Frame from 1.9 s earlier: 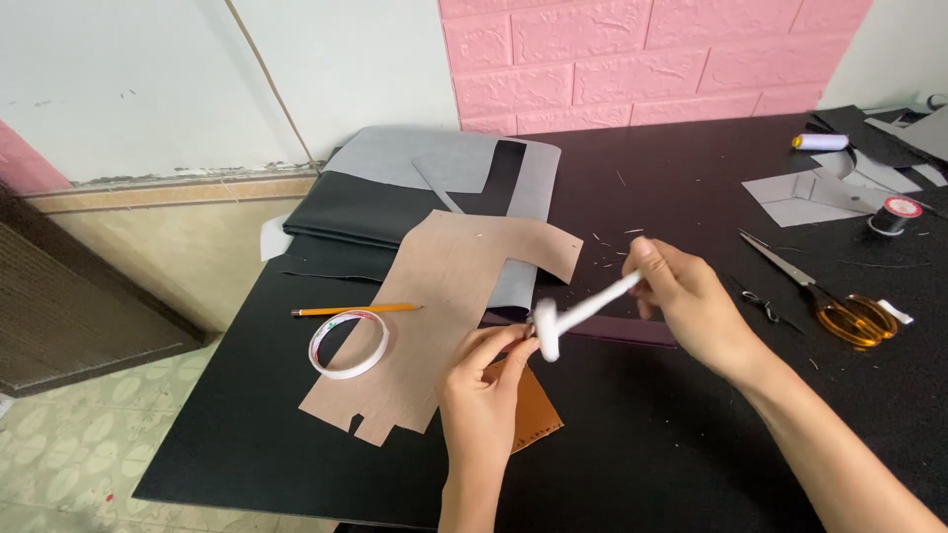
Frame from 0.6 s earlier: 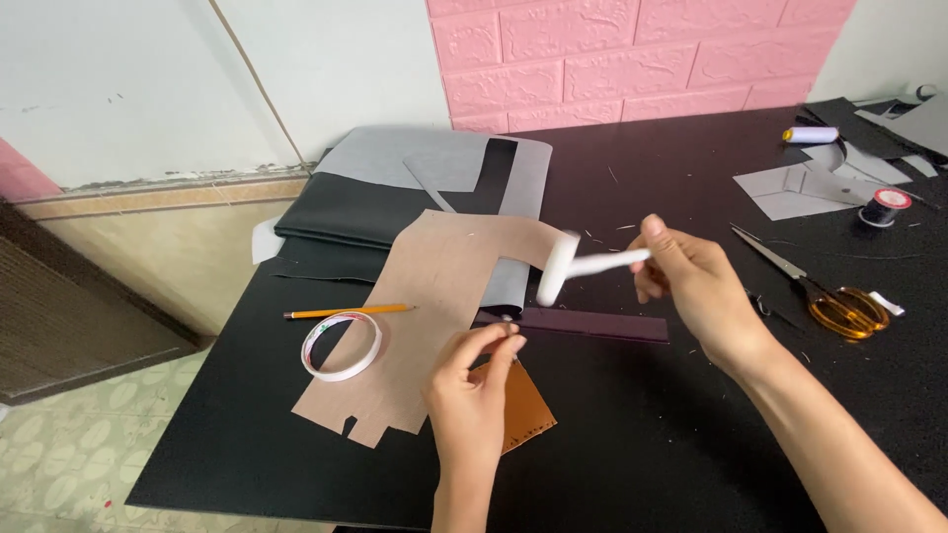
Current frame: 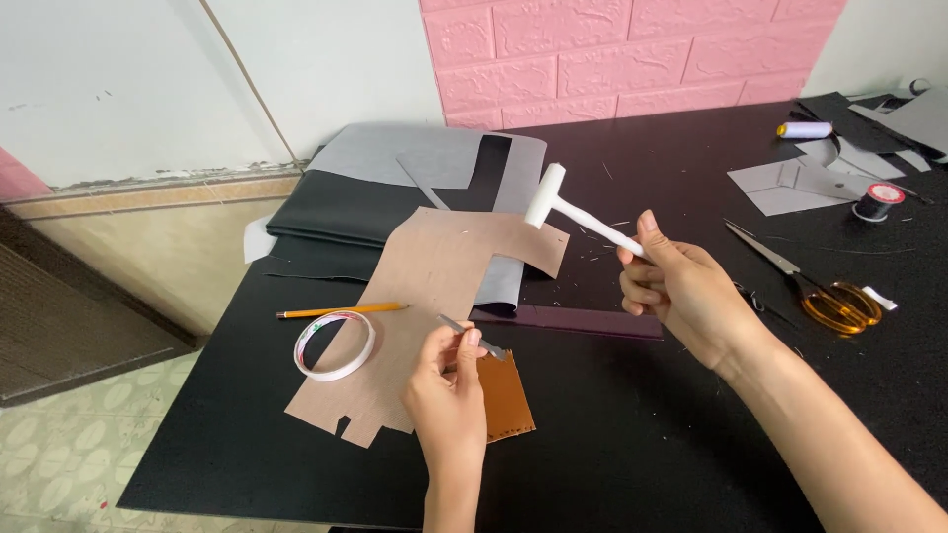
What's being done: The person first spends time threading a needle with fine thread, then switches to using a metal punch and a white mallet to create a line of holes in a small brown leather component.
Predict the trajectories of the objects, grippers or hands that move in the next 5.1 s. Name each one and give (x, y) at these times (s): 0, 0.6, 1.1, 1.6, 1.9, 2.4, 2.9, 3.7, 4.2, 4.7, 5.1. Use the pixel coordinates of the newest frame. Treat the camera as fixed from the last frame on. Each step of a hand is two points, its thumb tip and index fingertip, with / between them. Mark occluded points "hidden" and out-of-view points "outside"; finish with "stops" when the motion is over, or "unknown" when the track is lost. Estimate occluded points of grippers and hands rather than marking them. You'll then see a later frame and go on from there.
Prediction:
white mallet: (578, 216) (566, 212) (540, 257) (539, 279) (540, 280) (553, 286) (552, 297) (570, 265) (565, 263) (602, 201) (607, 196)
metal punch: (474, 338) (493, 335) (503, 331) (509, 329) (507, 330) (515, 332) (514, 331) (512, 330) (515, 330) (490, 333) (485, 334)
left hand: (471, 334)/(474, 334) (498, 341)/(499, 332) (509, 336)/(511, 329) (514, 337)/(517, 327) (514, 337)/(515, 328) (521, 339)/(521, 328) (524, 344)/(523, 330) (515, 343)/(516, 332) (516, 343)/(518, 332) (498, 339)/(499, 331) (490, 338)/(494, 333)
right hand: (640, 211)/(626, 268) (622, 229)/(613, 271) (619, 247)/(608, 291) (613, 256)/(613, 296) (615, 259)/(611, 287) (625, 255)/(627, 281) (615, 255)/(615, 288) (637, 245)/(637, 273) (640, 244)/(626, 266) (654, 214)/(638, 246) (655, 214)/(641, 244)

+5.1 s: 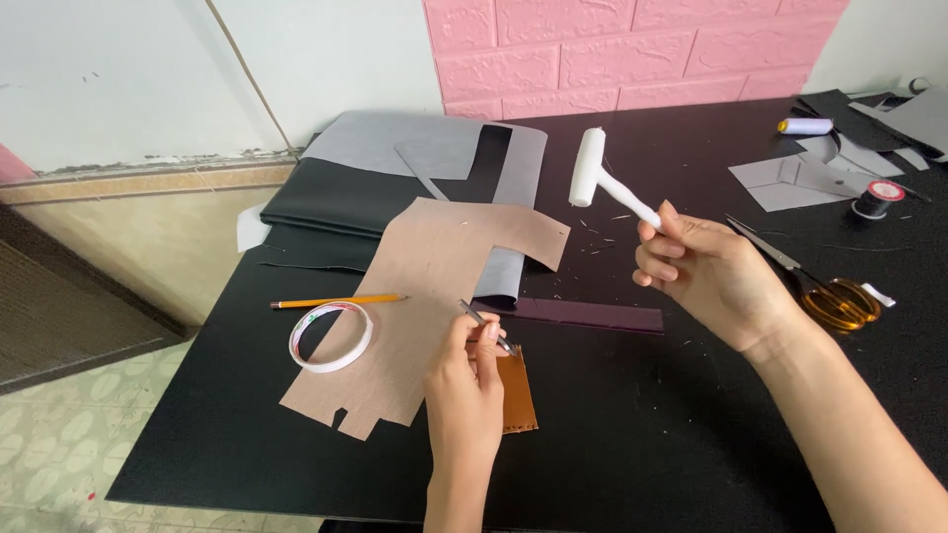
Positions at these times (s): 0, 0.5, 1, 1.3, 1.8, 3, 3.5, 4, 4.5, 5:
white mallet: (613, 187) (603, 193) (597, 199) (582, 211) (573, 222) (560, 234) (555, 246) (548, 253) (547, 260) (611, 238)
metal punch: (486, 326) (490, 326) (469, 335) (478, 348) (480, 346) (474, 343) (476, 342) (489, 335) (502, 334) (512, 328)
left hand: (491, 329)/(495, 325) (495, 329)/(491, 326) (475, 336)/(479, 332) (486, 351)/(489, 347) (486, 347)/(492, 347) (482, 343)/(483, 343) (484, 341)/(485, 342) (496, 339)/(496, 342) (510, 343)/(506, 344) (518, 338)/(512, 342)
right hand: (662, 206)/(647, 236) (656, 209)/(641, 242) (653, 211)/(637, 244) (643, 215)/(626, 250) (634, 220)/(621, 255) (626, 229)/(611, 265) (623, 236)/(610, 272) (617, 240)/(606, 277) (616, 242)/(606, 279) (661, 227)/(642, 264)

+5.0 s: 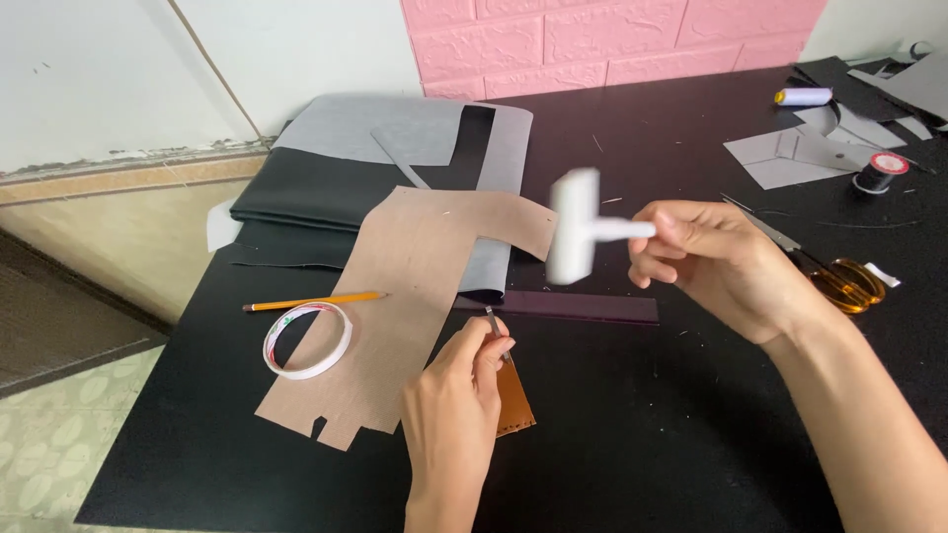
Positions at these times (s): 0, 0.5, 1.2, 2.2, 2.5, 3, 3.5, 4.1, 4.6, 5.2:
white mallet: (600, 230) (540, 260) (570, 217) (543, 270) (570, 257) (553, 271) (617, 147) (575, 256) (582, 232) (529, 302)
metal punch: (496, 329) (505, 331) (507, 330) (506, 332) (505, 332) (506, 333) (473, 337) (499, 332) (504, 329) (508, 334)
left hand: (503, 339)/(497, 344) (509, 343)/(502, 344) (509, 345)/(501, 341) (509, 346)/(499, 344) (510, 344)/(500, 343) (511, 349)/(500, 344) (483, 343)/(485, 342) (506, 345)/(507, 344) (506, 348)/(509, 345) (514, 352)/(512, 348)
right hand: (655, 216)/(635, 256) (621, 236)/(613, 251) (655, 209)/(626, 239) (626, 248)/(615, 260) (651, 234)/(632, 253) (634, 246)/(620, 264) (685, 176)/(660, 204) (633, 244)/(602, 268) (658, 221)/(631, 248) (598, 275)/(592, 291)

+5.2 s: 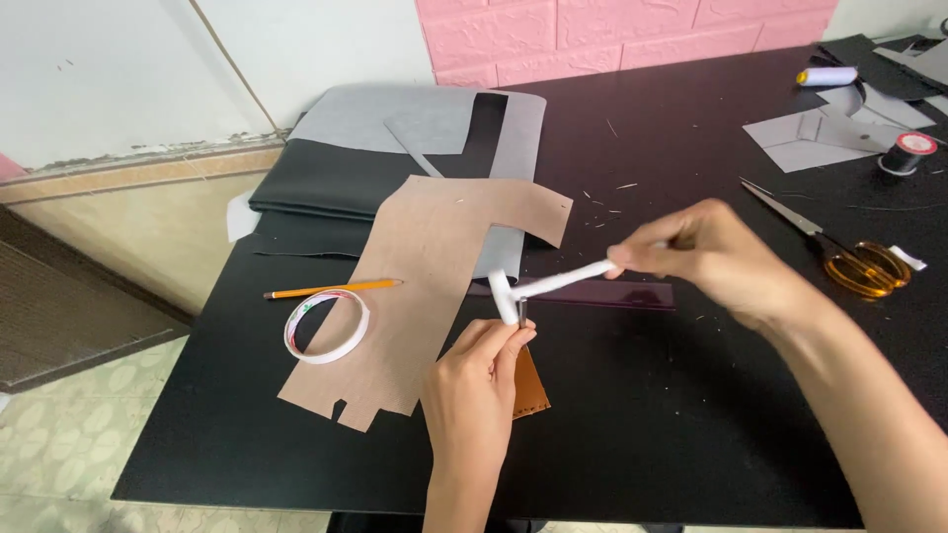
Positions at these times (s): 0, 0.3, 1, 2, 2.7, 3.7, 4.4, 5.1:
white mallet: (544, 286) (602, 156) (606, 154) (597, 158) (588, 168) (576, 177) (541, 302) (577, 253)
metal punch: (523, 317) (510, 315) (492, 310) (482, 344) (487, 347) (499, 342) (513, 335) (526, 329)
left hand: (529, 335)/(527, 331) (519, 335)/(526, 325) (497, 325)/(506, 321) (494, 349)/(503, 340) (503, 351)/(505, 346) (510, 350)/(513, 345) (520, 348)/(521, 341) (527, 346)/(525, 342)
right hand: (613, 257)/(608, 274) (675, 173)/(656, 210) (668, 177)/(652, 216) (666, 179)/(648, 215) (660, 181)/(641, 220) (655, 186)/(632, 222) (617, 256)/(611, 286) (661, 222)/(653, 246)

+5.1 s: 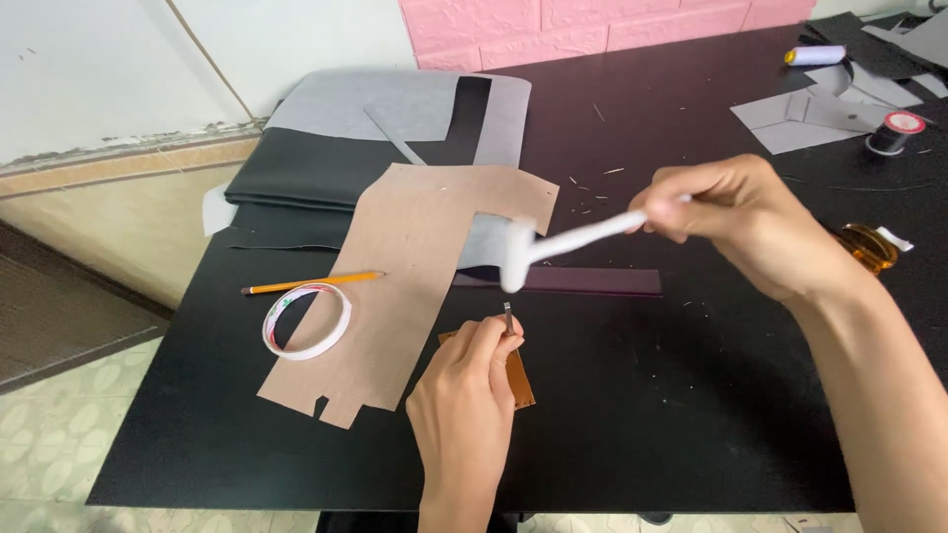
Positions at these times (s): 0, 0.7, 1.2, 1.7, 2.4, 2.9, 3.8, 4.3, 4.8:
white mallet: (560, 243) (566, 255) (551, 317) (666, 163) (555, 259) (551, 268) (549, 264) (560, 146) (486, 261)
metal punch: (510, 321) (513, 324) (512, 320) (513, 325) (515, 325) (513, 327) (513, 326) (476, 342) (476, 345)
left hand: (510, 339)/(509, 335) (513, 341)/(511, 335) (500, 351)/(503, 333) (513, 347)/(509, 333) (518, 345)/(513, 336) (516, 347)/(511, 338) (516, 344)/(513, 336) (494, 353)/(492, 341) (495, 356)/(492, 347)
right hand: (645, 208)/(637, 233) (640, 223)/(630, 224) (612, 264)/(606, 284) (706, 181)/(671, 212) (640, 217)/(627, 244) (625, 230)/(619, 247) (625, 220)/(624, 252) (619, 184)/(607, 231) (538, 271)/(508, 328)

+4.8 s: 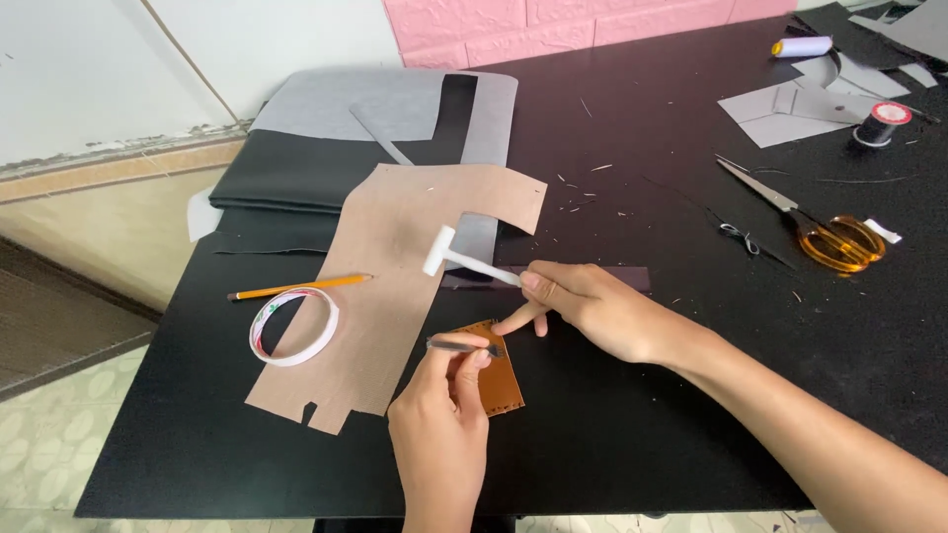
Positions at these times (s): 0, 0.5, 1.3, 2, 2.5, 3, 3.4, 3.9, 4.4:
white mallet: (471, 264) (470, 268) (470, 269) (469, 273) (465, 272) (512, 263) (608, 218) (582, 258) (564, 276)
metal punch: (464, 348) (452, 358) (460, 363) (471, 356) (482, 343) (492, 336) (497, 335) (505, 339) (507, 343)
left hand: (483, 359)/(480, 349) (470, 361)/(473, 357) (481, 373)/(477, 356) (485, 365)/(485, 357) (496, 357)/(489, 363) (500, 356)/(495, 353) (500, 362)/(496, 356) (506, 368)/(498, 357) (508, 363)/(501, 362)
right hand: (523, 273)/(495, 331) (523, 273)/(538, 326) (524, 273)/(544, 326) (522, 276)/(535, 332) (522, 280)/(538, 325) (596, 222)/(602, 277) (626, 190)/(658, 242) (600, 201)/(647, 244) (609, 218)/(630, 255)

